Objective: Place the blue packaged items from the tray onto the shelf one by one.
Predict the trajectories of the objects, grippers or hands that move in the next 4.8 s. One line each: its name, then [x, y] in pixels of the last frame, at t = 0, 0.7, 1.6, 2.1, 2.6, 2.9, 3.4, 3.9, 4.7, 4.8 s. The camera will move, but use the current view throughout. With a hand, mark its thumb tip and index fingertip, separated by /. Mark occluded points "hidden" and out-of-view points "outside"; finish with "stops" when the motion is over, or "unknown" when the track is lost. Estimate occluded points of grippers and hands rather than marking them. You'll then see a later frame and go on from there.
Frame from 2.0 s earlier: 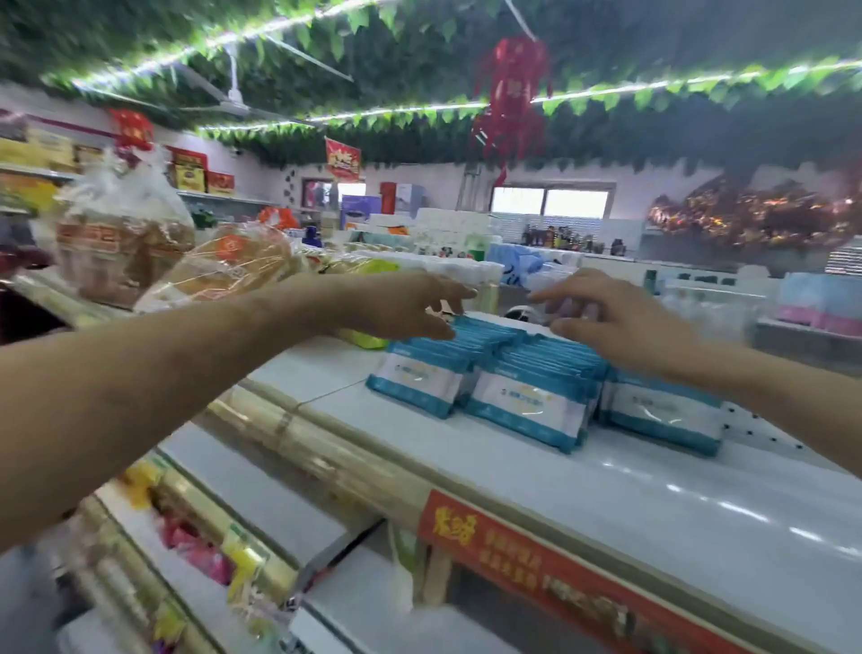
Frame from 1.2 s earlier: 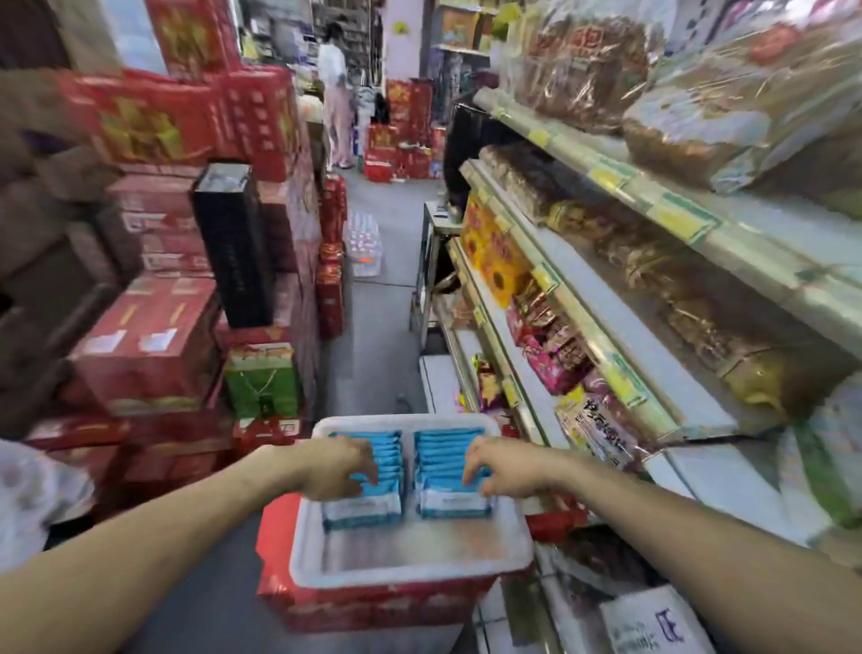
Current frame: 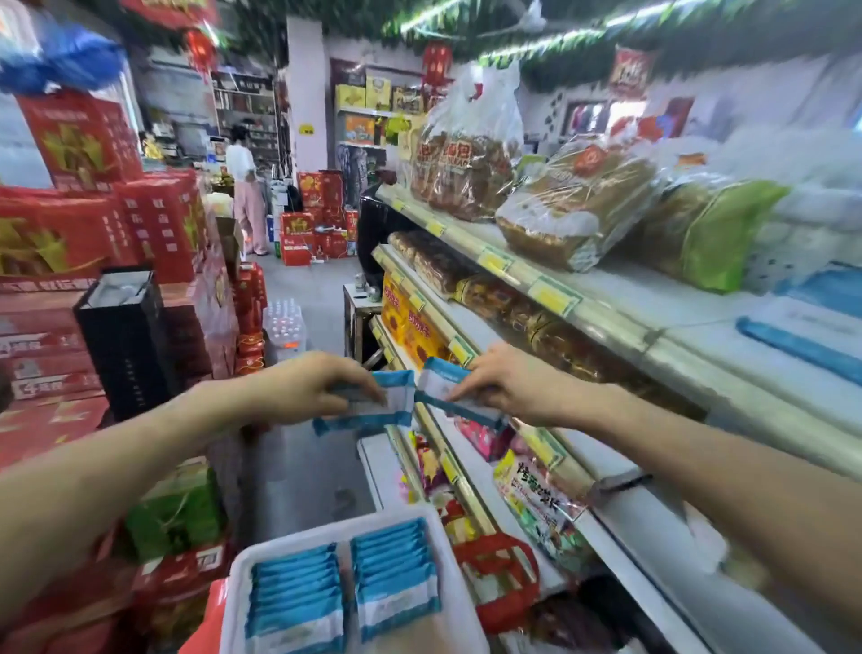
blue and white wipes packet: [366, 403] outside outside outside outside outside stops
blue and white wipes packet: [459, 394] outside outside hidden hidden hidden hidden hidden hidden hidden
blue and white wipes packet: [295, 632] [295, 632] [295, 632] [295, 632] [295, 632] [295, 632] [295, 632] [295, 632] outside outside
blue and white wipes packet: [399, 603] [399, 603] [399, 603] [399, 603] [399, 603] [399, 603] [399, 603] [399, 603] [393, 629] [392, 630]
left hand: [340, 403]/[384, 397] outside outside outside outside outside [675, 274]/[736, 266] [300, 604]/[319, 592] outside outside
right hand: [471, 397]/[450, 395] outside outside unknown

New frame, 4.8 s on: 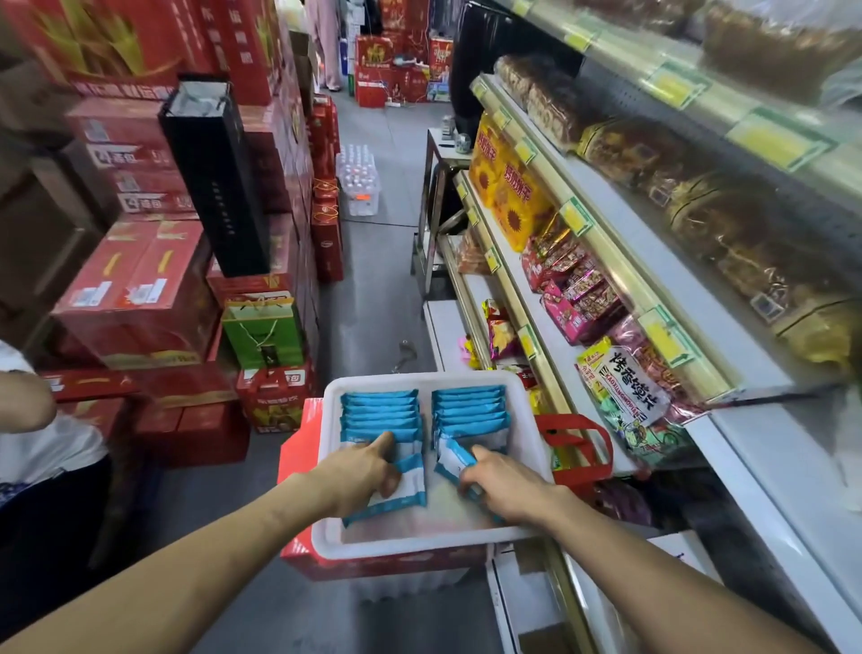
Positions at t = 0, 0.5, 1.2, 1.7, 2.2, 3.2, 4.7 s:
blue and white wipes packet: [385, 488] [449, 380] outside outside outside outside outside
blue and white wipes packet: [469, 471] [540, 381] hidden hidden hidden hidden hidden
left hand: [371, 488]/[379, 493] [409, 375]/[454, 383] outside unknown
right hand: [478, 492]/[457, 486] [566, 403]/[509, 377] unknown

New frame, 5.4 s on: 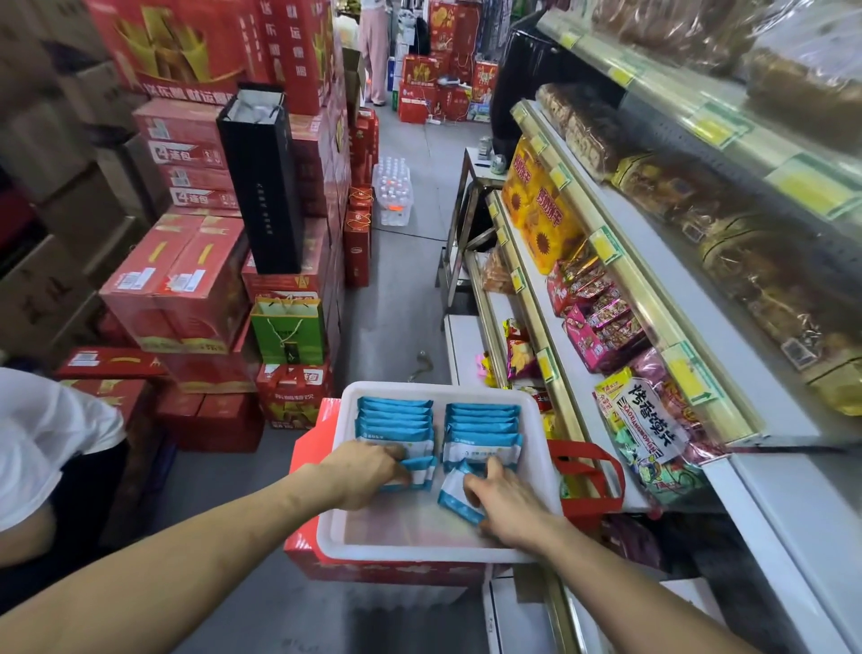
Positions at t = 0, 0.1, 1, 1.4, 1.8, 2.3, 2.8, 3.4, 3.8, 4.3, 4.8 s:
blue and white wipes packet: [401, 473] [402, 469] outside outside outside hidden hidden hidden hidden hidden hidden
blue and white wipes packet: [471, 495] [475, 489] outside hidden hidden hidden hidden hidden hidden hidden hidden
left hand: [379, 477]/[410, 482] [374, 475]/[409, 480] outside outside outside unknown
right hand: [483, 520]/[473, 499] [487, 514]/[475, 501] outside unknown

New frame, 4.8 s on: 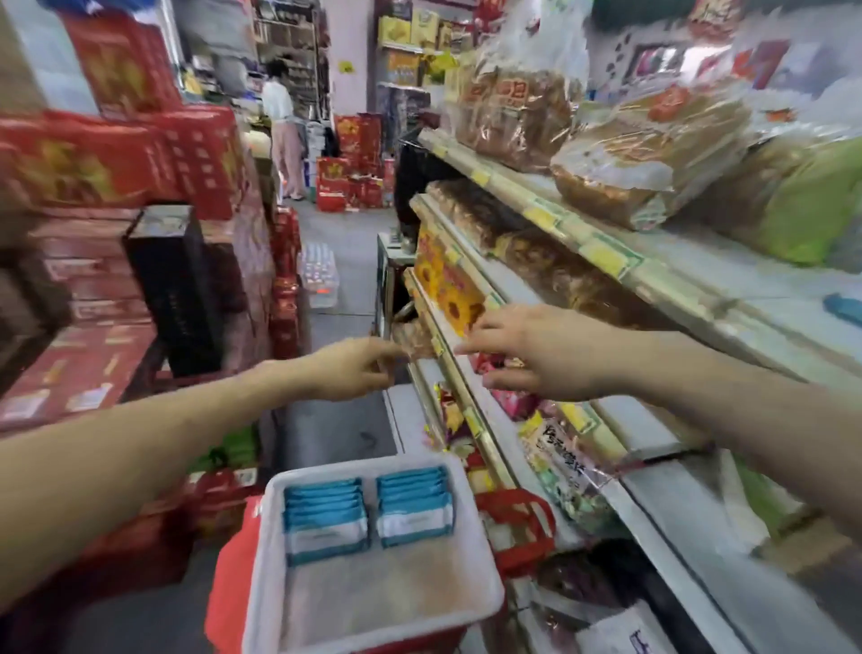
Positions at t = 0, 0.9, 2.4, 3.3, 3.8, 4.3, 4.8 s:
blue and white wipes packet: [327, 538] [323, 546] outside hidden hidden hidden hidden
left hand: [386, 392]/[403, 373] [290, 573]/[302, 567] outside unknown
right hand: [475, 386]/[454, 357] [422, 548]/[406, 551] unknown

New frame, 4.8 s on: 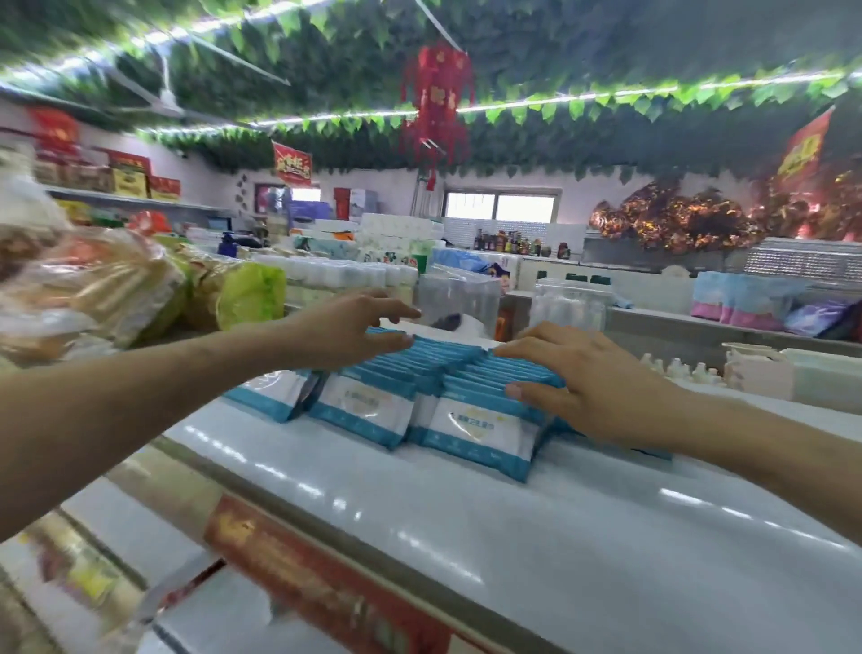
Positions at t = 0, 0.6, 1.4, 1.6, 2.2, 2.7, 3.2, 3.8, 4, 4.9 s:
blue and white wipes packet: hidden outside outside outside outside outside [151, 334] [455, 308] [477, 319] [620, 424]
blue and white wipes packet: hidden outside outside outside outside outside [338, 337] [628, 422] [613, 418] hidden
left hand: [397, 338]/[409, 316] outside outside outside outside outside [150, 331]/[191, 326] [439, 309]/[475, 298] [456, 322]/[493, 311] [593, 418]/[633, 425]
right hand: [496, 382]/[478, 351] outside outside outside outside outside [357, 352]/[298, 332] [648, 434]/[603, 408] [624, 429]/[585, 404] [789, 413]/[748, 364]

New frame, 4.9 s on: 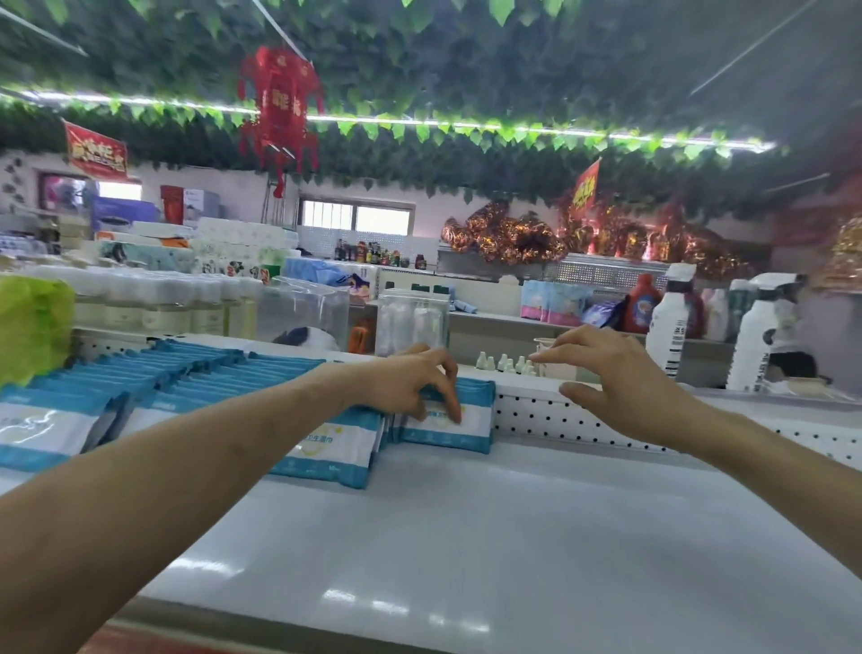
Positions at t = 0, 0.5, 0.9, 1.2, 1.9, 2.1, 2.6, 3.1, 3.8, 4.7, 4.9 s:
blue and white wipes packet: [447, 417] [436, 433] [436, 433] [436, 433] [436, 433] [436, 433] [436, 433] [436, 433] [436, 433] hidden hidden
blue and white wipes packet: hidden hidden hidden hidden hidden hidden hidden outside [285, 360] [447, 402] [441, 427]
blue and white wipes packet: hidden hidden outside outside outside outside outside outside [452, 389] [436, 442] hidden
left hand: [428, 415]/[459, 417] [164, 388]/[194, 370] outside unknown
right hand: [560, 390]/[532, 355] [262, 380]/[236, 349] outside unknown

